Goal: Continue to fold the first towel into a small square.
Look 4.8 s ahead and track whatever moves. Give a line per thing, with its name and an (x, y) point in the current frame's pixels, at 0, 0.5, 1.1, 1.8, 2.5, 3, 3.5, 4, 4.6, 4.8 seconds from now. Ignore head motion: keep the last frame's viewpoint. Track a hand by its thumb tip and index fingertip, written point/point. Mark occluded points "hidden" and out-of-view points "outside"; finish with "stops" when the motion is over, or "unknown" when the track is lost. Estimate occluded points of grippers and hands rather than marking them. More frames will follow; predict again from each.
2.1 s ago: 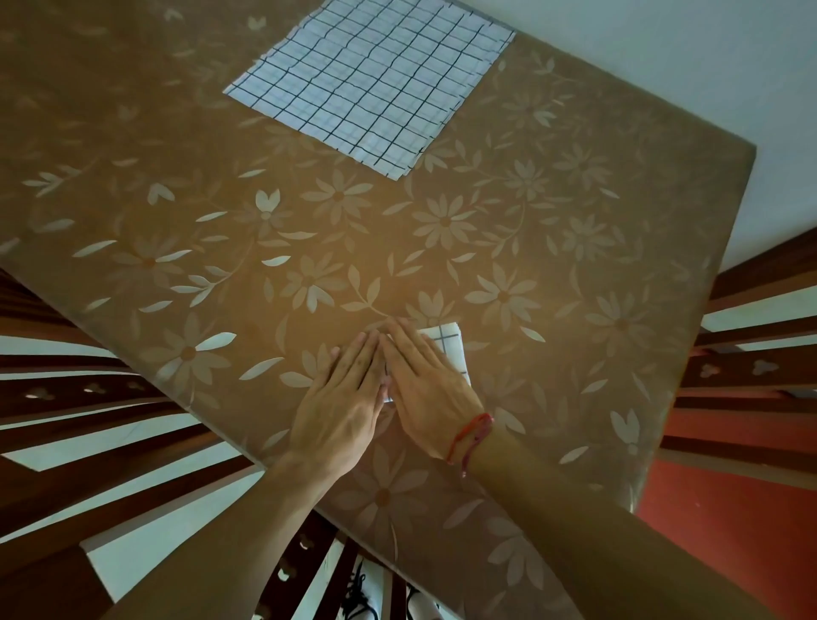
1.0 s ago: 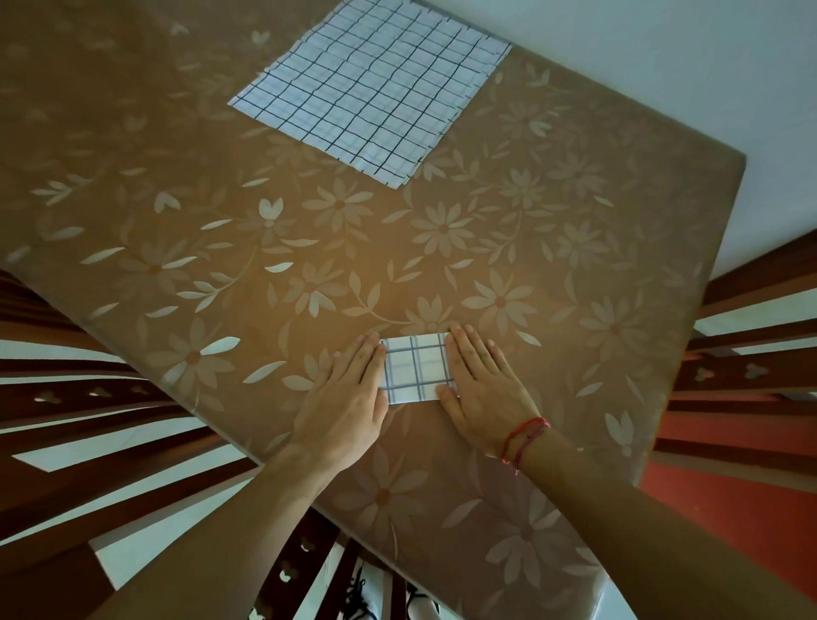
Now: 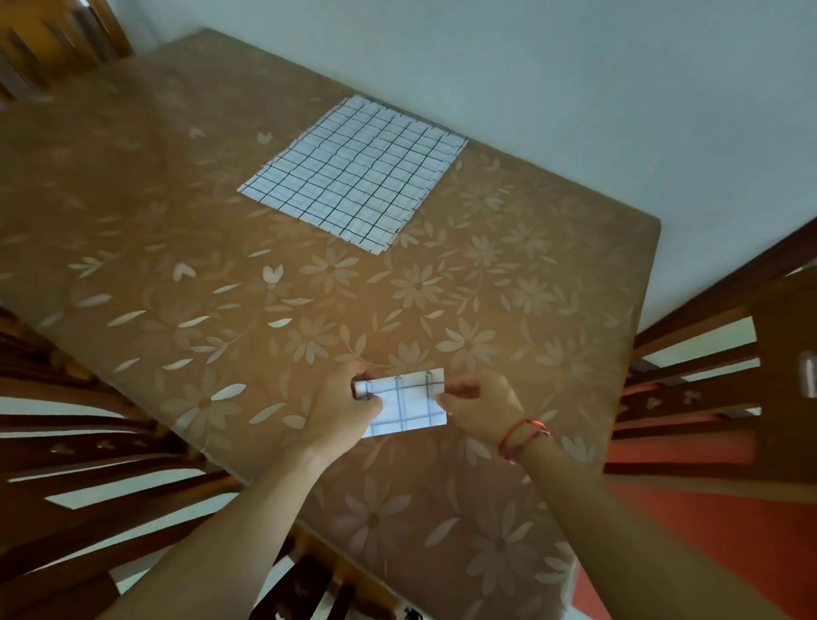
white checked towel: (402, 401) (479, 393) (535, 390) (538, 381) (531, 370) (523, 372) (532, 376) stops
left hand: (374, 400)/(379, 386) (436, 384)/(449, 369) (499, 369)/(504, 359) (507, 362)/(514, 354) (508, 361)/(520, 346) (505, 375)/(512, 353) (503, 351)/(516, 336) (495, 352)/(514, 353) stops
right hand: (439, 397)/(436, 392) (523, 402)/(523, 399) (573, 409)/(572, 416) (569, 395)/(568, 397) (547, 382)/(550, 364) (521, 380)/(541, 356) (554, 389)/(572, 364) (579, 379)/(562, 378) (580, 378)/(560, 385) (578, 379)/(561, 376)

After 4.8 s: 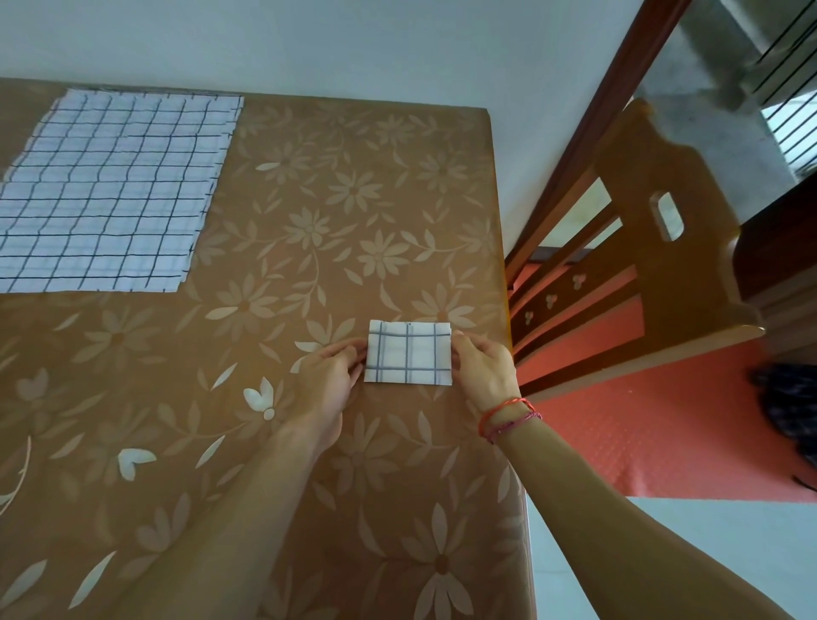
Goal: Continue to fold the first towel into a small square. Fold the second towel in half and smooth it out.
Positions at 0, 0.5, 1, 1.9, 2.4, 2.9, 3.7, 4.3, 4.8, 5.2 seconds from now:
white checked towel: (115, 188) (115, 188) (115, 188) (115, 188) (115, 188) (120, 202) (116, 243) (128, 333) (177, 385) (207, 462)
left hand: (353, 353)/(373, 342) (346, 352)/(371, 345) (239, 385)/(224, 348) outside (78, 346)/(54, 329) (137, 279)/(117, 255) (118, 328)/(118, 303) (101, 439)/(87, 414) outside outside
right hand: (454, 335)/(436, 340) (454, 338)/(441, 333) (374, 371)/(380, 329) (162, 400)/(143, 328) (175, 305)/(157, 268) (172, 288)/(159, 254) (185, 328)/(166, 280) (201, 373)/(168, 363) (262, 452)/(264, 439) (337, 500)/(385, 485)

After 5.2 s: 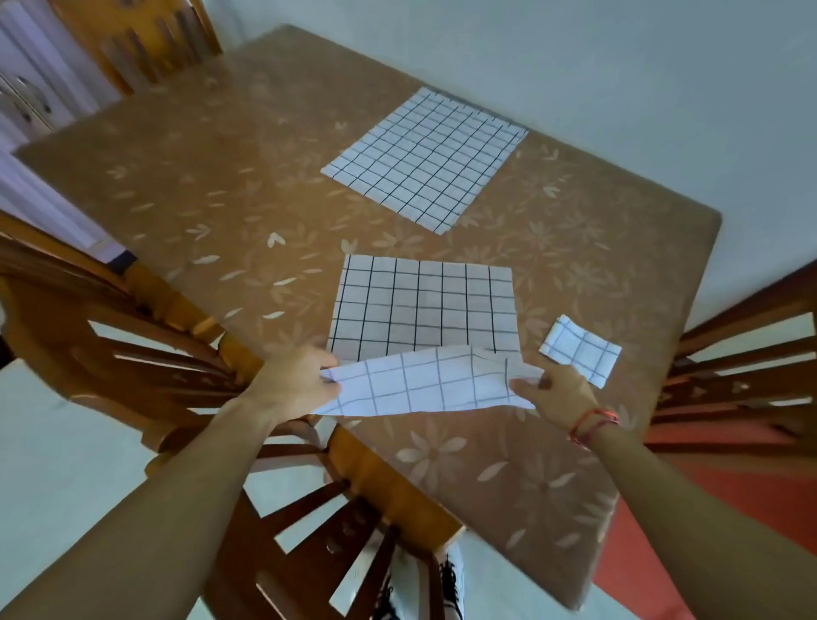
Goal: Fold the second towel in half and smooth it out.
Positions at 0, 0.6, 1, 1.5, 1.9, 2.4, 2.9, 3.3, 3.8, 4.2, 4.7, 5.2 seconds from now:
white checked towel: (425, 339) (440, 329) (435, 314) (429, 312) (429, 319) (427, 321) (427, 321) (429, 323) (428, 322) (427, 321) (424, 318) (461, 314)
left hand: (333, 381)/(316, 387) (360, 349)/(363, 315) (419, 420)/(421, 387) (418, 407)/(414, 381) (404, 421)/(398, 381) (371, 394)/(354, 369) (368, 406)/(351, 369) (369, 405)/(350, 368) (367, 405)/(350, 369) (365, 408)/(348, 371) (359, 399)/(345, 366) (422, 388)/(409, 343)
right hand: (509, 400)/(544, 410) (516, 342)/(528, 360) (511, 313)/(519, 327) (476, 338)/(493, 307) (415, 415)/(420, 385) (372, 403)/(376, 368) (450, 414)/(465, 374) (493, 415)/(511, 383) (508, 350)/(518, 352) (501, 332)/(507, 346) (500, 330)/(505, 330) (516, 352)/(526, 367)

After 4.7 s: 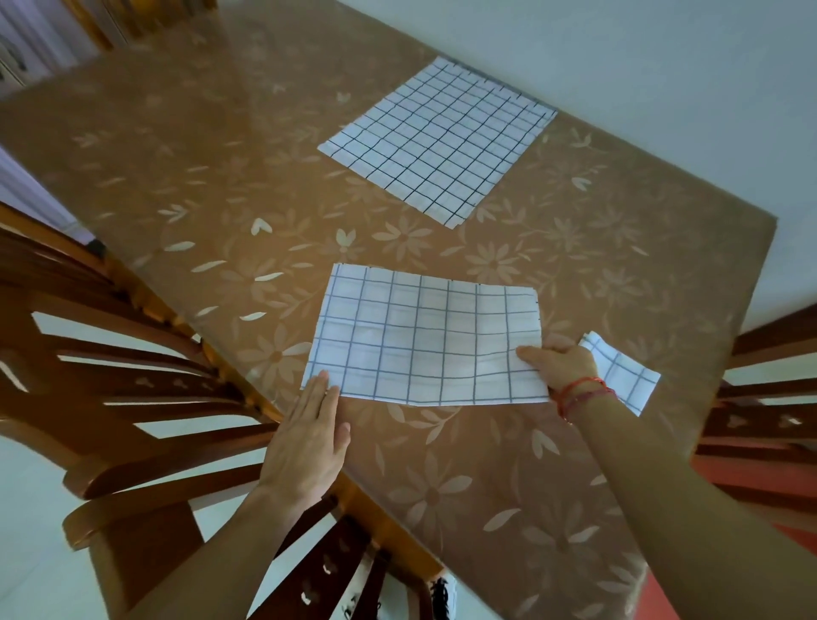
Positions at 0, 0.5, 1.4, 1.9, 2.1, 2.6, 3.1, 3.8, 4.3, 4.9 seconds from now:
white checked towel: (428, 337) (472, 337) (447, 396) (447, 397) (447, 366) (445, 356) stops
left hand: (345, 423)/(331, 382) (420, 417)/(408, 361) (356, 447)/(403, 405) (378, 432)/(393, 424) (373, 392)/(386, 393) (388, 354)/(381, 352) (405, 394)/(399, 354) (437, 442)/(428, 400) (417, 442)/(406, 401) (393, 446)/(386, 404)
right hand: (517, 349)/(524, 349) (538, 380)/(549, 400) (530, 488)/(547, 483) (509, 447)/(509, 432) (552, 456)/(565, 438) (503, 362)/(518, 379) (507, 360)/(518, 374) (511, 352)/(525, 345) (440, 432)/(444, 394) (429, 441)/(443, 398)

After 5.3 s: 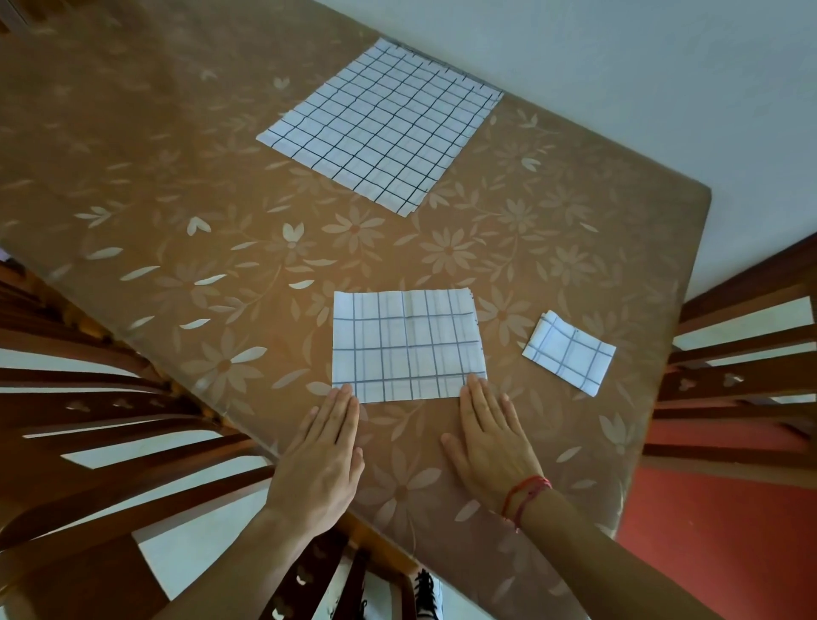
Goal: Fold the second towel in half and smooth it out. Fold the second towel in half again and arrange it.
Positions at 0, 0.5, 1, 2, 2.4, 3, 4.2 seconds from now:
white checked towel: (407, 345) (408, 344) (409, 342) (425, 388) (423, 402) (415, 399) (403, 373)
left hand: (356, 445)/(349, 400) (354, 442)/(350, 400) (356, 442)/(351, 398) (383, 462)/(389, 392) (373, 475)/(377, 408) (354, 450)/(363, 428) (359, 389)/(361, 352)
right hand: (448, 428)/(468, 387) (476, 322)/(481, 329) (451, 319)/(463, 314) (440, 431)/(448, 422) (468, 461)/(478, 434) (477, 425)/(471, 436) (421, 365)/(431, 330)

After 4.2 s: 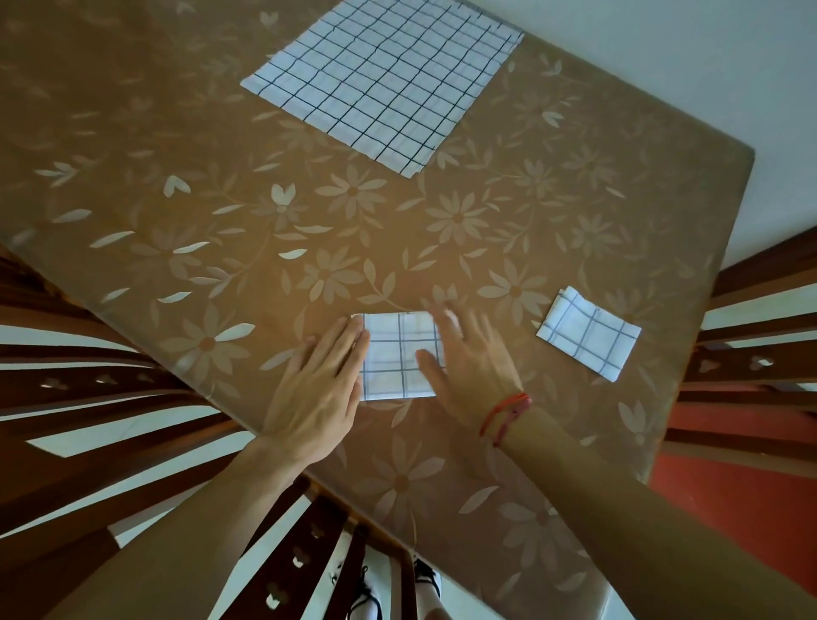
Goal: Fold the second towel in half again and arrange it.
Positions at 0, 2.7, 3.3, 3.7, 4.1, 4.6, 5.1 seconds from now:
white checked towel: (403, 355) (418, 354) (429, 362) (421, 383) (418, 384) (410, 384) (413, 362)
left hand: (356, 372)/(358, 331) (359, 372)/(352, 325) (395, 421)/(400, 363) (380, 433)/(391, 390) (380, 433)/(389, 389) (372, 429)/(378, 410) (374, 394)/(371, 371)
right hand: (425, 347)/(436, 307) (452, 330)/(464, 331) (456, 390)/(460, 386) (445, 419)/(449, 407) (444, 466)/(448, 402) (447, 419)/(445, 414) (449, 370)/(464, 384)

